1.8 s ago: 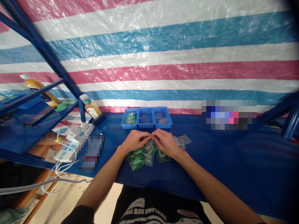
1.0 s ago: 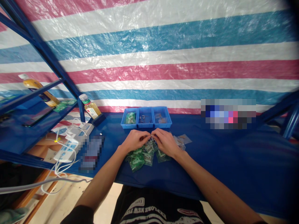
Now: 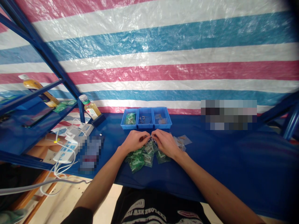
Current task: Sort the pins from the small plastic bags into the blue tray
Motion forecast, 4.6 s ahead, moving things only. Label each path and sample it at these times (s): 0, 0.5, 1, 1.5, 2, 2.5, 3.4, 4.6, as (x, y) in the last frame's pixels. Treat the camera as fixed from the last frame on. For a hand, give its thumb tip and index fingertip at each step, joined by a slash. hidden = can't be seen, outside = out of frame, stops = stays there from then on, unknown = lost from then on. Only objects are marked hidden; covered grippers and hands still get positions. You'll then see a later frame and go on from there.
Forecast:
small silver metal pin: (150, 136) (151, 136) (151, 134) (151, 134) (151, 133) (144, 122) hidden hidden
left hand: (150, 138)/(150, 139) (149, 137)/(149, 138) (148, 136)/(149, 137) (148, 136)/(149, 137) (148, 136)/(148, 136) (142, 126)/(141, 124) (147, 135)/(150, 133) (149, 135)/(150, 134)

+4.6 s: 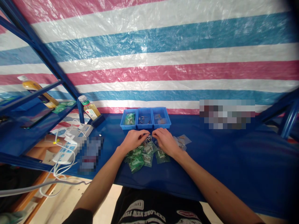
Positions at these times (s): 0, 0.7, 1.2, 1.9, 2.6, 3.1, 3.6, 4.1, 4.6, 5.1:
right hand: (155, 135)/(153, 138) (152, 137)/(148, 135) (152, 137)/(150, 138) (152, 137)/(150, 138) (153, 137)/(150, 138) (153, 136)/(150, 135) stops

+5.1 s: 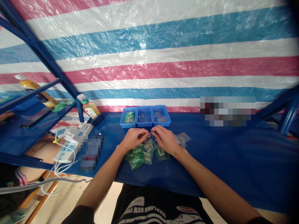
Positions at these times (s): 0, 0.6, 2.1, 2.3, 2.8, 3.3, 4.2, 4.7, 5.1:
small silver metal pin: (150, 132) (150, 133) (150, 133) (149, 133) (147, 128) (143, 124) hidden hidden hidden
left hand: (148, 135)/(148, 136) (148, 135)/(148, 136) (148, 135)/(148, 136) (147, 135)/(148, 137) (146, 130)/(146, 130) (142, 127)/(143, 126) (143, 133)/(142, 133) stops

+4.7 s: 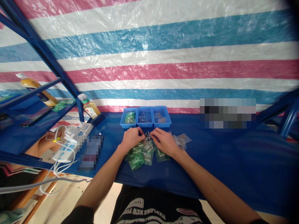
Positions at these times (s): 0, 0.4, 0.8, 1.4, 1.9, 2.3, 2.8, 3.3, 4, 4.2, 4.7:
left hand: (143, 135)/(141, 134) (144, 134)/(142, 132) (143, 134)/(144, 132) (144, 133)/(145, 133) (149, 134)/(150, 135) (151, 140)/(150, 137) (151, 139)/(148, 135) (149, 135)/(150, 137) stops

